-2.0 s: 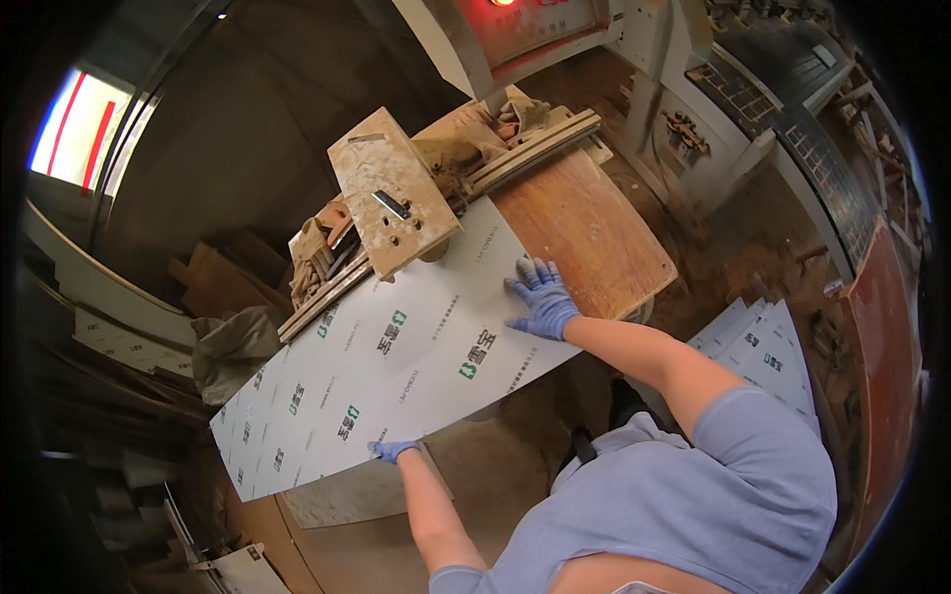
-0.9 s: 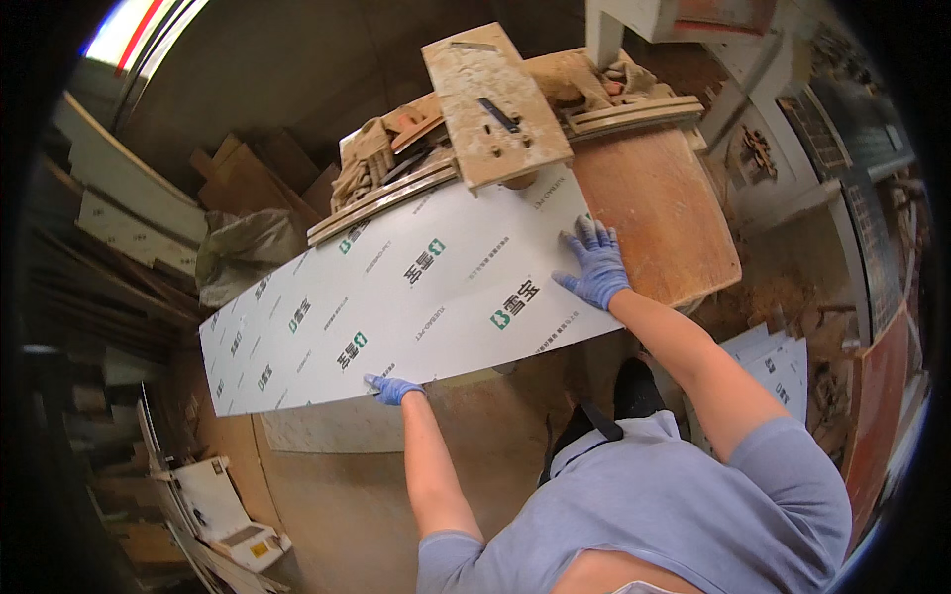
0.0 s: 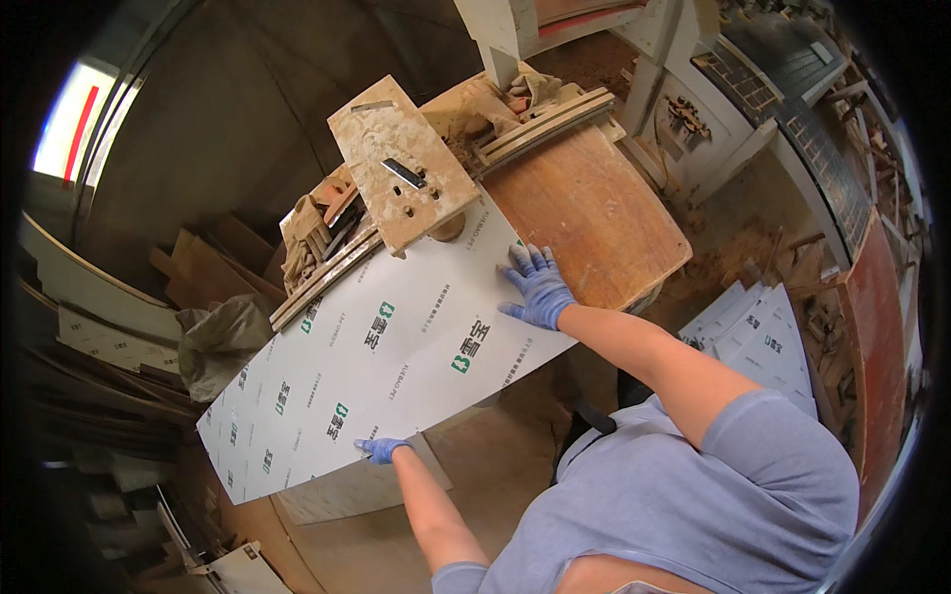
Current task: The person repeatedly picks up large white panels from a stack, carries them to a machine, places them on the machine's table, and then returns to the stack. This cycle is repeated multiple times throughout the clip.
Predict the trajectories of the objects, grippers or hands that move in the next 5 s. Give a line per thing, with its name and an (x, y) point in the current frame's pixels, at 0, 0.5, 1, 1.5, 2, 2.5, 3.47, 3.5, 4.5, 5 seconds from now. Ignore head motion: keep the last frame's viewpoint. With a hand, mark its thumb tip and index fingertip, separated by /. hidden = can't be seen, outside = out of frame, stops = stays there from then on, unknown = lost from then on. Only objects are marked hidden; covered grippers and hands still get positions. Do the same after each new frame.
large white panel with green logos: (360, 349) (358, 352) (359, 352) (357, 352) (356, 352) (353, 353) (382, 386) (391, 384) (565, 327) (586, 324)
left hand: (355, 437)/(370, 442) (357, 438)/(367, 445) (356, 437)/(367, 442) (355, 438)/(370, 444) (358, 437)/(372, 445) (357, 438)/(368, 445) (378, 451)/(397, 451) (385, 451)/(403, 452) (340, 358)/(324, 351) (397, 307)/(382, 295)

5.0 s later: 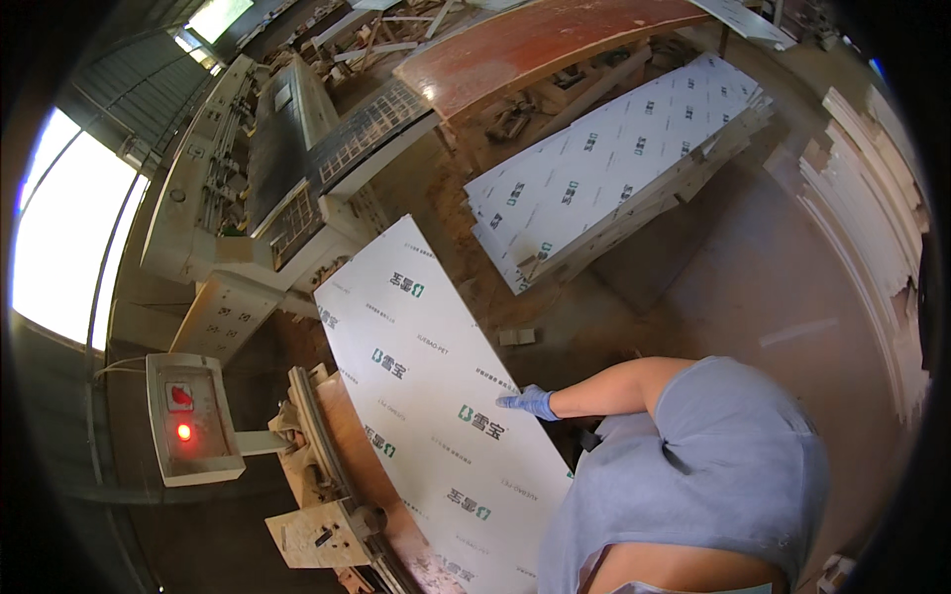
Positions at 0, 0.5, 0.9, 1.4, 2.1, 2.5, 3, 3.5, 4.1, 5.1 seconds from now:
large white panel with green logos: (443, 431) (425, 459) (293, 522) (326, 461) (349, 377) (417, 391) stops
large white panel with green logos: (740, 18) (740, 18) (740, 18) (740, 18) (740, 18) (740, 18) (740, 18) (750, 26) (660, 93) (446, 361)
left hand: (443, 556)/(437, 564) (389, 542)/(390, 546) (249, 501)/(259, 508) (254, 417)/(259, 416) (329, 426)/(331, 408) (421, 478)/(425, 463) (625, 435)/(625, 401) (777, 236)/(768, 235) (476, 392)/(494, 382) (440, 549)/(459, 536)
right hand: (496, 402)/(499, 404) (515, 405)/(517, 405) (424, 504)/(421, 493) (380, 509)/(384, 502) (390, 493)/(396, 486) outside/(516, 592) (581, 571)/(578, 567) (646, 567)/(646, 562) (788, 311)/(767, 300) (514, 458)/(505, 460)

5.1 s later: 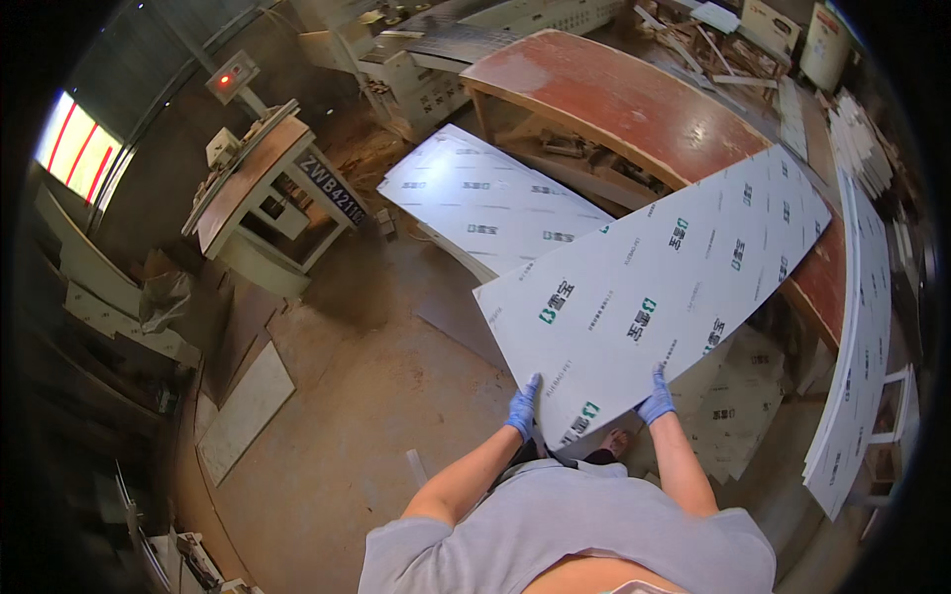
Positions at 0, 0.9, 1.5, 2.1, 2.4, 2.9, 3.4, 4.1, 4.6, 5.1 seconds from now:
large white panel with green logos: (654, 290) (468, 186) (341, 143) (308, 99) (299, 100) (289, 94) (314, 65) (356, 32) (363, 25) (365, 26)
left hand: (537, 378)/(539, 381) (332, 286)/(341, 296) (248, 253)/(258, 259) (232, 227)/(244, 231) (226, 230)/(239, 234) (216, 240)/(213, 250) (293, 174)/(291, 152) (291, 180)/(291, 156) stops
right hand: (660, 364)/(636, 362) (574, 249)/(547, 244) (427, 187)/(412, 186) (371, 130)/(360, 138) (344, 126)/(335, 138) (310, 136)/(305, 150) (341, 116)/(334, 125) (450, 23)/(468, 18) (447, 19)/(449, 19) (437, 27)/(448, 22)

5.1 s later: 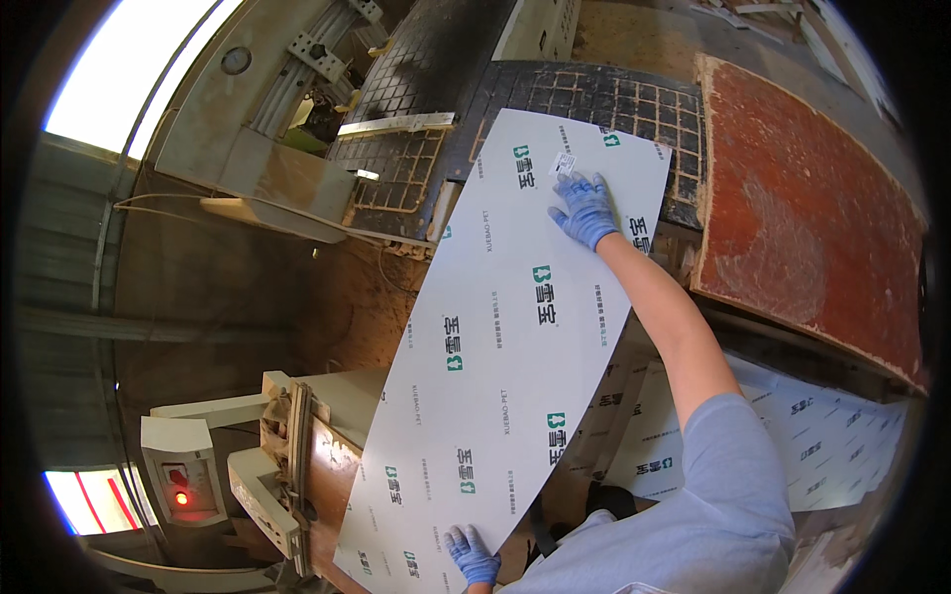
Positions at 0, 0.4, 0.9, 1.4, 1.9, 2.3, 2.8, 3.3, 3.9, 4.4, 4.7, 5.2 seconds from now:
large white panel with green logos: (493, 342) (488, 366) (477, 362) (396, 359) (377, 398) (365, 436) (367, 461) (362, 467) (364, 466) (362, 470) (357, 477) (355, 479)
left hand: (497, 552)/(470, 528) (497, 549)/(469, 526) (485, 530)/(460, 511) (457, 481)/(430, 462) (430, 540)/(392, 534) (419, 559)/(381, 551) (416, 572)/(373, 564) (412, 575)/(371, 569) (415, 583)/(369, 563) stops
right hand: (554, 209)/(559, 186) (579, 302)/(583, 273) (561, 362)/(558, 358) (497, 276)/(493, 286) (445, 360)/(451, 366) (446, 376)/(450, 384) (445, 373)/(453, 379) (443, 381)/(454, 388) (439, 401)/(466, 393) (431, 422)/(464, 411) (431, 416)/(458, 414) (428, 425)/(456, 418)

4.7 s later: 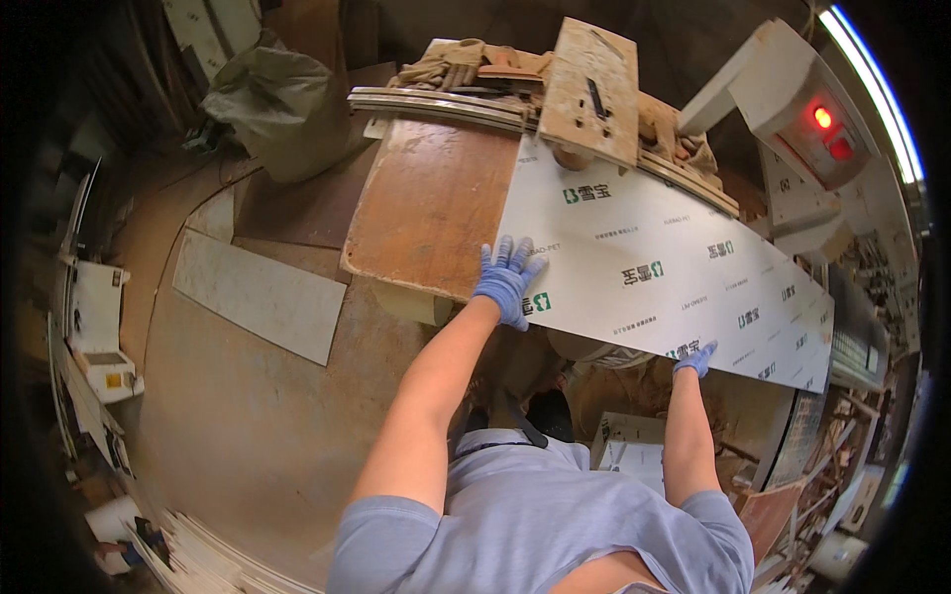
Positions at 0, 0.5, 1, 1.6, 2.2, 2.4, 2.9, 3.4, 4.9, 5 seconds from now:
large white panel with green logos: (676, 267) (676, 266) (698, 292) (687, 289) (700, 291) (687, 287) (685, 286) (688, 287) (520, 262) (513, 257)
right hand: (713, 337)/(695, 349) (711, 337)/(696, 349) (705, 339)/(698, 347) (704, 341)/(698, 349) (704, 341)/(697, 347) (705, 341)/(698, 348) (703, 340)/(697, 345) (703, 341)/(697, 347) (524, 383)/(511, 377) (529, 370)/(524, 357)

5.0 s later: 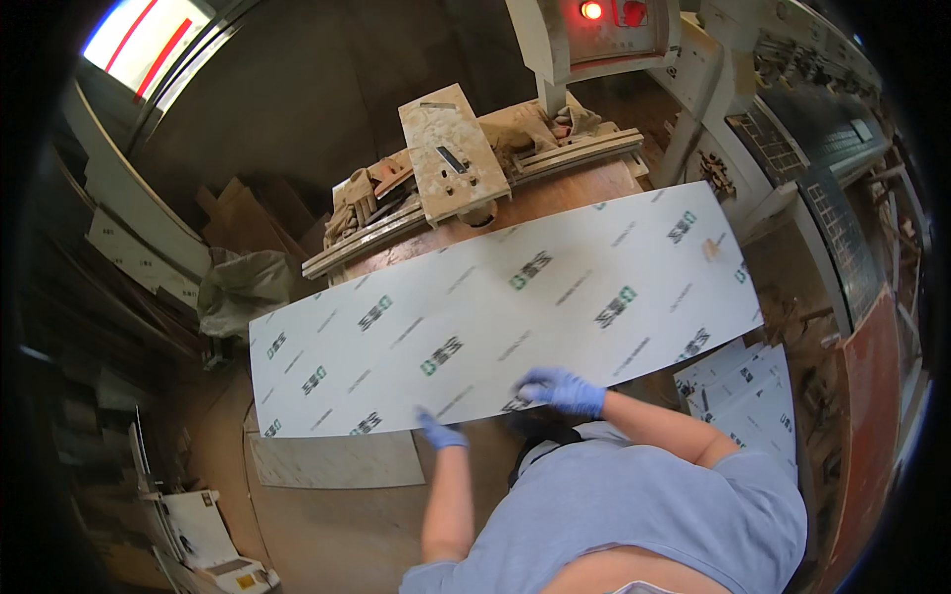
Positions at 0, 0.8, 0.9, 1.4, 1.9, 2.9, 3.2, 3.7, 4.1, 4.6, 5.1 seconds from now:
large white panel with green logos: (487, 315) (440, 311) (427, 307) (385, 313) stops
left hand: (416, 406)/(427, 396) (396, 396)/(409, 386) (384, 394)/(391, 391) (343, 395)/(353, 390) (339, 394)/(350, 385) (350, 390)/(362, 398) (349, 387)/(366, 397) (350, 386)/(364, 388) stops
right hand: (541, 392)/(537, 384) (610, 328)/(633, 301) (593, 324)/(614, 294) (527, 306)/(546, 275) unknown

